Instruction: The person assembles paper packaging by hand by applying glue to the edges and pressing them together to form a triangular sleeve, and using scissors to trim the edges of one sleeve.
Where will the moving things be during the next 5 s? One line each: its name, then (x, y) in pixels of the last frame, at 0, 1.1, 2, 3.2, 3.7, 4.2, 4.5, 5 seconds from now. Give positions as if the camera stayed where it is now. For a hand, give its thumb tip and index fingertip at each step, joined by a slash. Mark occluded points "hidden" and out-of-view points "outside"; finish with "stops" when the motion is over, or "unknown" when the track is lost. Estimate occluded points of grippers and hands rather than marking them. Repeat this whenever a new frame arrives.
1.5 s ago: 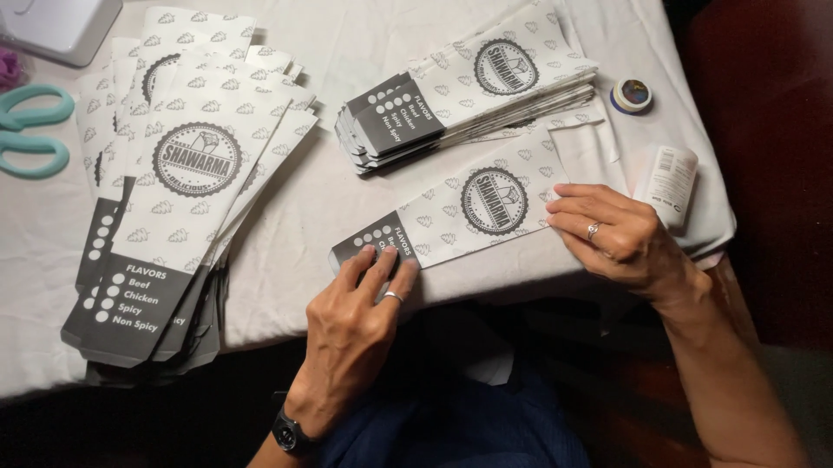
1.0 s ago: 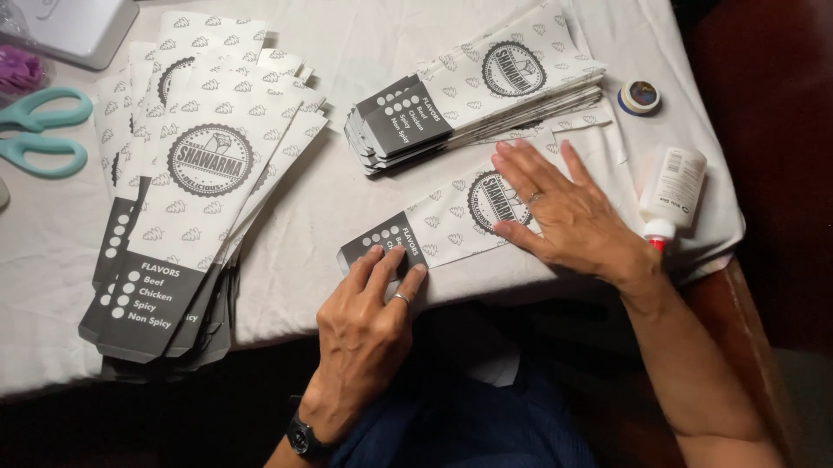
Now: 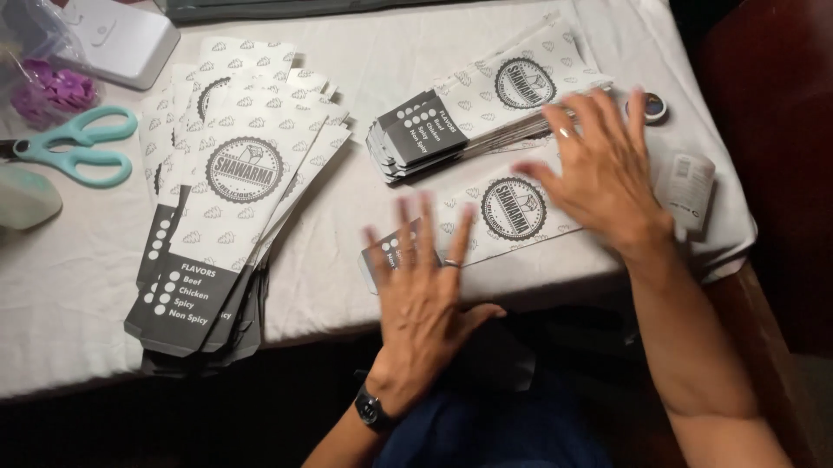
white glue bottle with red tip: (686, 195) (724, 187) (701, 202) (703, 188) (715, 191) stops
printed shawarma paper sleeve: (492, 97) (490, 217) (489, 222) (489, 222) (487, 221) (485, 221) (486, 221) (464, 256)
left hand: (507, 310)/(462, 208) (434, 264)/(444, 240) (429, 226)/(412, 233) (454, 269)/(453, 265) (449, 261)/(457, 260) (412, 305)/(400, 271) (515, 281)/(476, 215) (406, 285)/(398, 275)
right hand: (512, 167)/(544, 104) (713, 186)/(730, 176) (682, 206)/(725, 192) (715, 166)/(762, 134) (556, 225)/(557, 225) (523, 226)/(533, 153) (521, 233)/(535, 153) (537, 116)/(521, 88)

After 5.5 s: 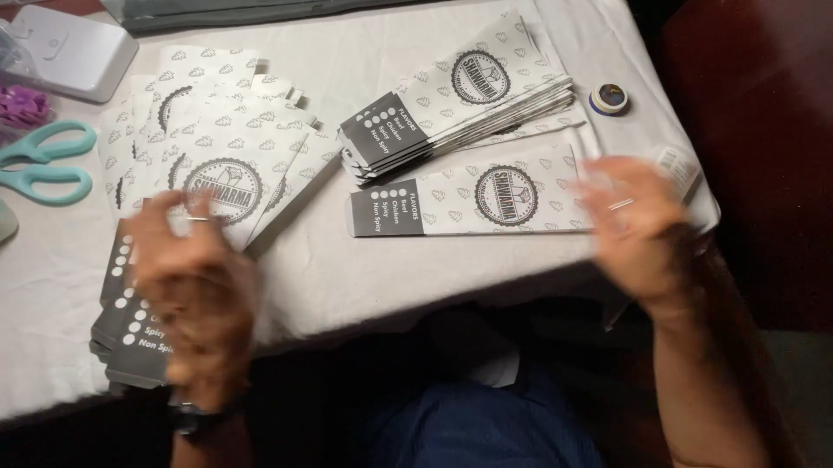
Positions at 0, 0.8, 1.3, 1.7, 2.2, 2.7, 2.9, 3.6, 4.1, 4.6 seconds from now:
white glue bottle with red tip: (677, 172) (674, 183) (663, 183) (506, 233) (592, 182) (650, 183) stops
printed shawarma paper sleeve: (471, 200) (466, 211) (463, 210) (467, 200) (465, 216) (464, 215) (464, 211) (462, 218) (449, 261) (216, 211)
printed shawarma paper sleeve: (449, 95) (449, 95) (449, 95) (449, 95) (449, 95) (449, 95) (449, 95) (449, 95) (449, 95) (463, 201)
left hand: (220, 217)/(216, 193) (400, 227)/(399, 228) (401, 216)/(386, 226) (404, 211)/(399, 213) (430, 244)/(423, 232) (436, 272)/(457, 243) (448, 276)/(458, 241) (418, 294)/(402, 261) (421, 292)/(426, 273) (172, 208)/(134, 178)
right hand: (593, 197)/(581, 191) (666, 194)/(712, 179) (654, 189)/(692, 187) (506, 249)/(532, 223) (620, 190)/(629, 174) (551, 217)/(549, 205) (515, 232)/(517, 226) (499, 227)/(496, 162) (560, 135)/(531, 89) (507, 234)/(490, 216)

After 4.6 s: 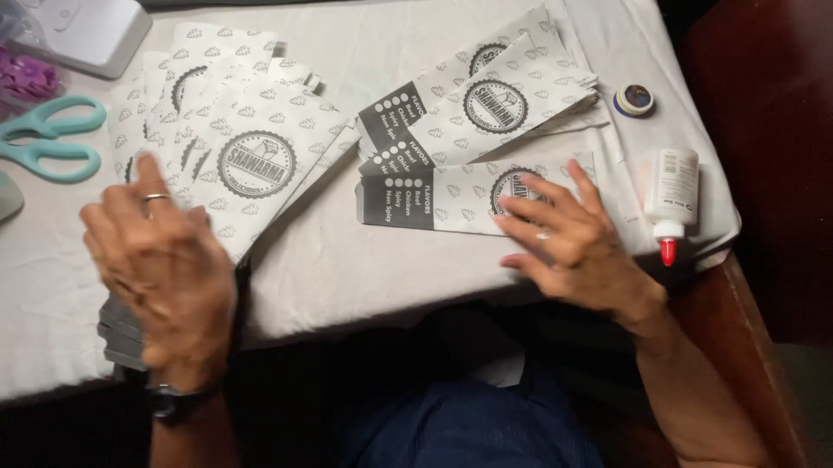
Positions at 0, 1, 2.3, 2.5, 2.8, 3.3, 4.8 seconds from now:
white glue bottle with red tip: (672, 194) (685, 200) (547, 219) (695, 171) (687, 181) stops
printed shawarma paper sleeve: (482, 198) (493, 219) (485, 211) (489, 219) (491, 220) (490, 218) (263, 165)
left hand: (187, 191)/(150, 158) (428, 234)/(423, 237) (433, 241)/(434, 232) (442, 276)/(466, 253) (449, 282)/(467, 262) (459, 293)/(466, 263) (322, 235)/(336, 202)
right hand: (524, 234)/(509, 214) (671, 217)/(757, 195) (573, 234)/(590, 208) (693, 168)/(733, 159) (608, 217)/(615, 184) (519, 295)/(532, 215) (586, 207)/(582, 184)

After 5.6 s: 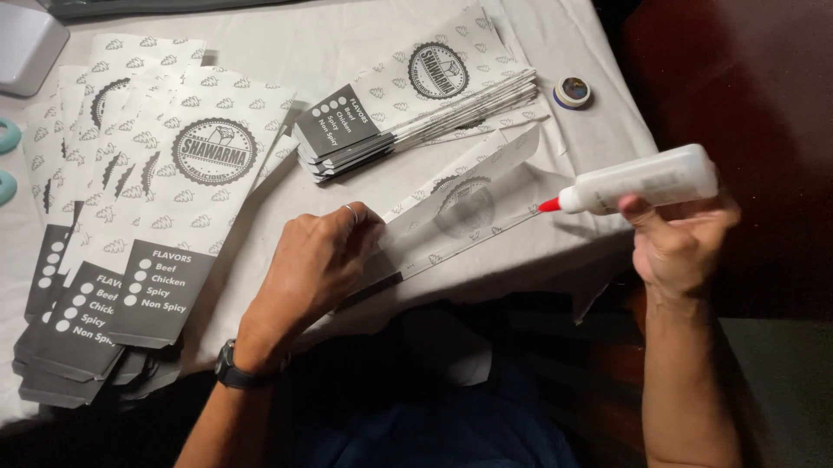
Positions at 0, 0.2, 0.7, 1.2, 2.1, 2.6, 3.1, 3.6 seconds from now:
white glue bottle with red tip: (638, 182) (600, 190) (600, 187) (438, 263) (617, 180) stops
printed shawarma paper sleeve: (436, 221) (434, 222) (434, 222) (435, 215) (424, 221) (427, 225) (422, 216) (338, 237)
left hand: (376, 231)/(367, 237) (377, 228)/(366, 238) (374, 226)/(365, 234) (376, 222)/(376, 227) (432, 292)/(425, 240) (383, 324)/(313, 274) (410, 294)/(423, 254) (240, 273)/(230, 259)
right hand: (630, 199)/(694, 178) (590, 206)/(630, 177) (592, 201)/(641, 174) (425, 279)/(447, 262) (470, 299)/(456, 225) (507, 275)/(511, 192) (468, 308)/(474, 213) (465, 123)/(436, 86)

